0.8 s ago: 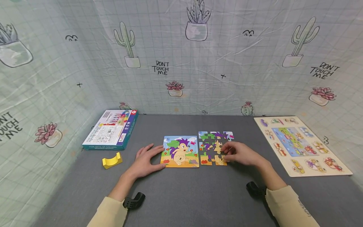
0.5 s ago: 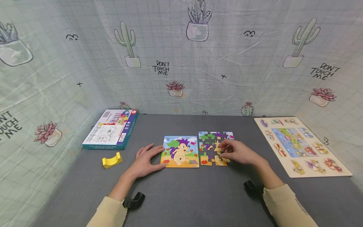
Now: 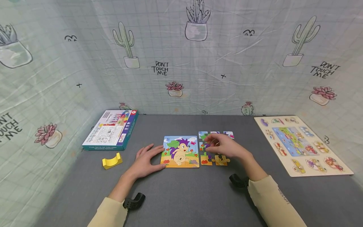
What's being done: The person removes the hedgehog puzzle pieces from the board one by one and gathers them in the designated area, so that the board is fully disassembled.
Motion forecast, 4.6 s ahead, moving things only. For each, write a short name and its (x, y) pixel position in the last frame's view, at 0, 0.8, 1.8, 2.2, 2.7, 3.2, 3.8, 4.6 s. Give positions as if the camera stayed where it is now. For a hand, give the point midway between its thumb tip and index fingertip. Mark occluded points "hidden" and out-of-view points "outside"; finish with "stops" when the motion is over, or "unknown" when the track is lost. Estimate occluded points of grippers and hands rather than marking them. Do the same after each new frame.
green and orange corner jigsaw piece: (210, 152) (192, 156) (191, 158) (190, 158) (190, 158) (190, 159) (191, 158) (200, 151)
right hand: (205, 148) (189, 153) (189, 157) (188, 157) (188, 155) (188, 155) (188, 154) (199, 146)

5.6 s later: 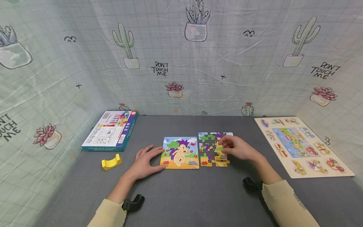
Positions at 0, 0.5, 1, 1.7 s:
green and orange corner jigsaw piece: (221, 153) (231, 157) (238, 160) hidden
right hand: (220, 149) (229, 151) (236, 154) unknown

